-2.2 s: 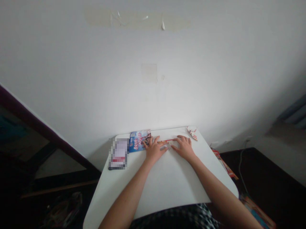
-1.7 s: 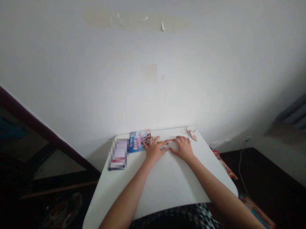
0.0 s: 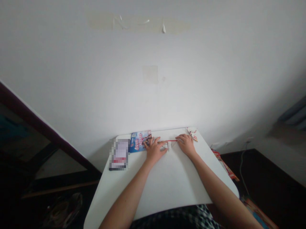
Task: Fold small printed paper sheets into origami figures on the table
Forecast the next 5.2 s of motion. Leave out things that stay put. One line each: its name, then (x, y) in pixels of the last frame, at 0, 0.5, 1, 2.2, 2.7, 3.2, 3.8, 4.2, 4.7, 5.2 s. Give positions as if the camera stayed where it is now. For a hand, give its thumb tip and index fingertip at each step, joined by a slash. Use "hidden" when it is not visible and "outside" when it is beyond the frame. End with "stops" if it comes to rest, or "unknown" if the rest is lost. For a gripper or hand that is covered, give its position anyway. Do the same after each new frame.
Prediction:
right hand: (178, 140)/(176, 139) (175, 143)/(172, 139) (174, 143)/(173, 143) (170, 145)/(170, 145) (171, 144)/(170, 144) (171, 144)/(170, 143) (171, 143)/(171, 143) (171, 144)/(170, 143) (175, 143)/(172, 140) (176, 144)/(172, 141)

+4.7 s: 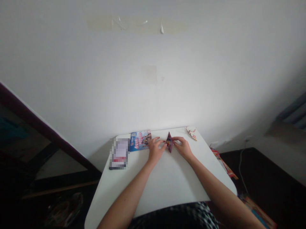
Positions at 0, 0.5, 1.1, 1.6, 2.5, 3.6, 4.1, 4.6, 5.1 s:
left hand: (165, 144)/(165, 142) (162, 144)/(163, 141) (161, 142)/(163, 139) (165, 145)/(163, 143) (167, 148)/(164, 143) stops

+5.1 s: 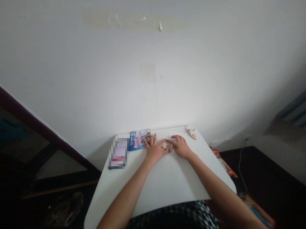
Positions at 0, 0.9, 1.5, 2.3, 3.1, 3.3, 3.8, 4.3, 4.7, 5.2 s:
right hand: (174, 146)/(167, 140) (174, 146)/(169, 141) (173, 146)/(170, 143) (175, 144)/(175, 146) (174, 146)/(172, 146) (174, 146)/(172, 146) (171, 142)/(169, 142) (169, 140)/(168, 140) (169, 141)/(168, 140) (173, 145)/(172, 145)

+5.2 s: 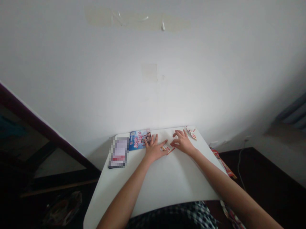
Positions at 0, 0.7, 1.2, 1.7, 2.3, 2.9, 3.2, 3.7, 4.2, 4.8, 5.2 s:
left hand: (169, 151)/(166, 140) (169, 151)/(167, 140) (167, 151)/(165, 142) (167, 150)/(165, 142) (165, 149)/(163, 146) (164, 149)/(161, 149) (164, 149)/(160, 149) (164, 149)/(161, 146) (165, 148)/(166, 141) (166, 148)/(166, 141) (166, 149)/(164, 146)
right hand: (173, 145)/(172, 145) (174, 146)/(173, 146) (169, 145)/(166, 142) stops

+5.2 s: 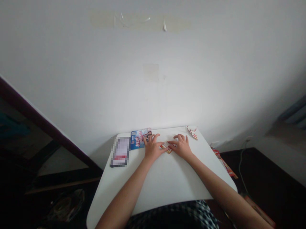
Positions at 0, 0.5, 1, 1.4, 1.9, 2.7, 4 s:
right hand: (170, 146)/(168, 142) (170, 146)/(168, 142) (170, 145)/(168, 141) (170, 145)/(169, 141) (172, 144)/(175, 146) (174, 143)/(172, 142) (175, 143)/(172, 143)

